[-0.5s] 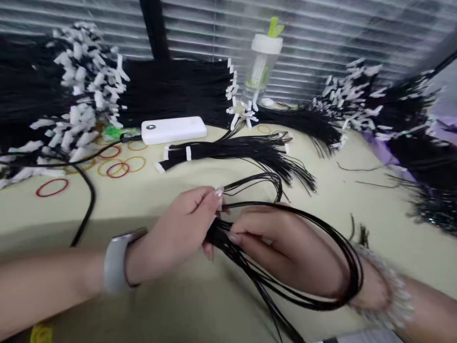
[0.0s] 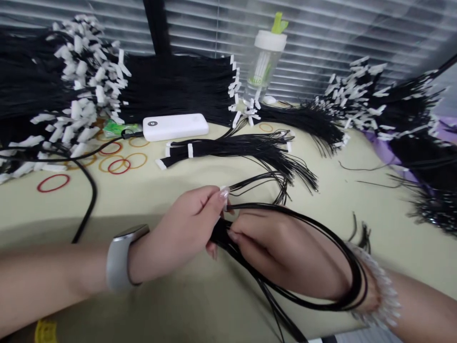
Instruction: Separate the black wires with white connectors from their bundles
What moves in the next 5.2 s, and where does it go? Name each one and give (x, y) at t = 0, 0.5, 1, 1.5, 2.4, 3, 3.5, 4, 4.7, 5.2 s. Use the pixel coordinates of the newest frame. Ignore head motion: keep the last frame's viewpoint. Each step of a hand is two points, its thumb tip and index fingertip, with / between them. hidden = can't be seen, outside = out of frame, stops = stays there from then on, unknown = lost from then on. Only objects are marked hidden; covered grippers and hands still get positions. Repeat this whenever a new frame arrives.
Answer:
looped black wire bundle with white connectors: (243, 257) (250, 252) (254, 249) (253, 253) (254, 255) (246, 247) (244, 251) (242, 255) (249, 249) (251, 245)
left hand: (231, 191)/(227, 216) (231, 191)/(225, 218) (228, 193)/(228, 216) (234, 198)/(226, 224) (235, 202)/(226, 229) (222, 182)/(223, 209) (225, 184)/(224, 211) (227, 187)/(224, 214) (227, 189)/(226, 216) (228, 191)/(225, 217)
right hand: (238, 237)/(228, 251) (308, 163)/(296, 159) (295, 166)/(288, 159) (255, 201)/(253, 209) (250, 207)/(258, 203) (260, 238)/(262, 247) (255, 244)/(241, 258) (242, 242)/(243, 258) (287, 193)/(283, 198) (292, 178)/(279, 162)

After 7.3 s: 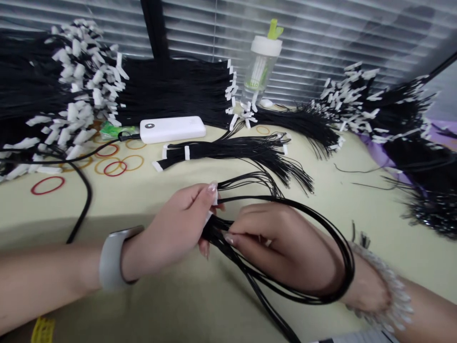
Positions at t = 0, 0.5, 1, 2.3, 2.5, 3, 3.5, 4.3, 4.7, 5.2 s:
looped black wire bundle with white connectors: (240, 254) (236, 260) (243, 250) (245, 250) (246, 251) (245, 252) (249, 252) (239, 249) (237, 253) (243, 249)
left hand: (219, 186)/(219, 213) (221, 190)/(219, 217) (221, 189)/(221, 217) (224, 195)/(218, 222) (224, 195)/(220, 223) (224, 199)/(219, 224) (224, 196)/(219, 224) (216, 185)/(216, 211) (219, 187)/(218, 213) (219, 188)/(218, 215)
right hand: (234, 239)/(245, 257) (231, 240)/(230, 256) (275, 198)/(277, 205) (250, 200)/(255, 211) (249, 201)/(254, 212) (247, 202)/(251, 212) (249, 211)/(253, 202) (241, 235)/(240, 252) (233, 237)/(236, 252) (322, 143)/(314, 134)

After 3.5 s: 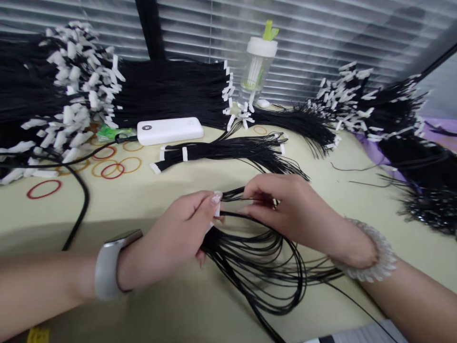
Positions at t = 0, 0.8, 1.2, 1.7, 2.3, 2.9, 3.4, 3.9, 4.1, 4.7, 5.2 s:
looped black wire bundle with white connectors: (246, 252) (237, 249) (234, 253) (241, 249) (242, 248) (243, 251) (242, 256) (245, 265) (245, 264) (240, 254) (236, 260)
left hand: (221, 197)/(217, 225) (213, 186)/(213, 212) (216, 189)/(216, 214) (216, 189)/(215, 215) (216, 192)/(218, 218) (218, 193)/(217, 220) (221, 198)/(217, 228) (223, 208)/(217, 235) (223, 208)/(216, 236) (218, 191)/(215, 220) (217, 188)/(216, 211)
right hand: (246, 211)/(251, 202) (238, 235)/(238, 252) (231, 238)/(234, 253) (316, 143)/(309, 135) (255, 198)/(250, 200) (250, 202)/(254, 203) (253, 208)/(245, 211) (247, 216)/(245, 221) (246, 216)/(244, 221) (254, 213)/(269, 197) (227, 244)/(244, 261)

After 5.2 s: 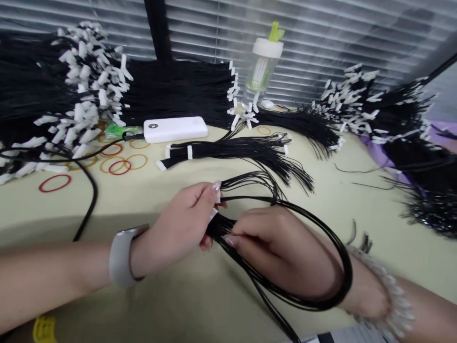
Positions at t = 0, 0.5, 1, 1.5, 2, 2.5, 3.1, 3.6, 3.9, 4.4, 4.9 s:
looped black wire bundle with white connectors: (241, 255) (244, 249) (246, 245) (245, 246) (247, 253) (250, 260) (244, 239) (241, 242) (240, 250) (237, 250) (245, 242)
left hand: (223, 185)/(221, 208) (223, 187)/(221, 212) (223, 189)/(220, 216) (222, 190)/(223, 214) (229, 201)/(223, 224) (231, 206)/(223, 230) (217, 181)/(216, 205) (218, 179)/(216, 204) (219, 182)/(217, 208) (218, 182)/(217, 207) (219, 185)/(217, 211)
right hand: (233, 239)/(249, 256) (267, 231)/(267, 242) (355, 120)/(360, 90) (264, 195)/(263, 192) (250, 210)/(249, 218) (249, 214)/(243, 222) (275, 199)/(302, 194) (253, 237)/(264, 250) (236, 236)/(238, 247) (234, 239)/(239, 248) (282, 195)/(282, 201)

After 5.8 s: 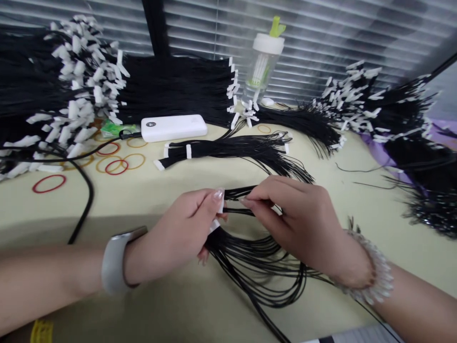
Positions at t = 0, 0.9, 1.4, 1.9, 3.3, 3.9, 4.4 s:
looped black wire bundle with white connectors: (247, 252) (247, 256) (248, 258) (250, 267) (242, 256) (249, 244) (249, 247)
left hand: (227, 191)/(223, 220) (226, 194)/(220, 224) (228, 194)/(222, 225) (230, 200)/(223, 232) (223, 186)/(220, 212) (226, 189)/(221, 216) (224, 191)/(221, 218)
right hand: (254, 204)/(250, 207) (256, 212)/(249, 214) (258, 210)/(249, 212) (253, 217)/(247, 220) (233, 234)/(233, 244) (298, 168)/(291, 171) (293, 163)/(287, 163)

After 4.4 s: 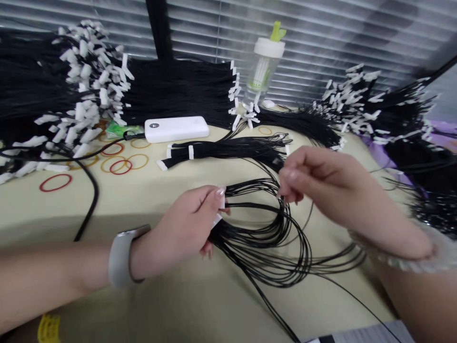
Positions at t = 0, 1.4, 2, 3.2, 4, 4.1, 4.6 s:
looped black wire bundle with white connectors: (250, 245) (253, 259) (252, 241) (246, 249) stops
left hand: (226, 190)/(223, 216) (234, 204)/(227, 228) (223, 186)/(222, 214) (225, 187)/(224, 212) stops
right hand: (293, 163)/(287, 163) (251, 214)/(244, 221) (277, 208)/(310, 194) (247, 233)/(252, 242) (242, 236)/(230, 245) stops

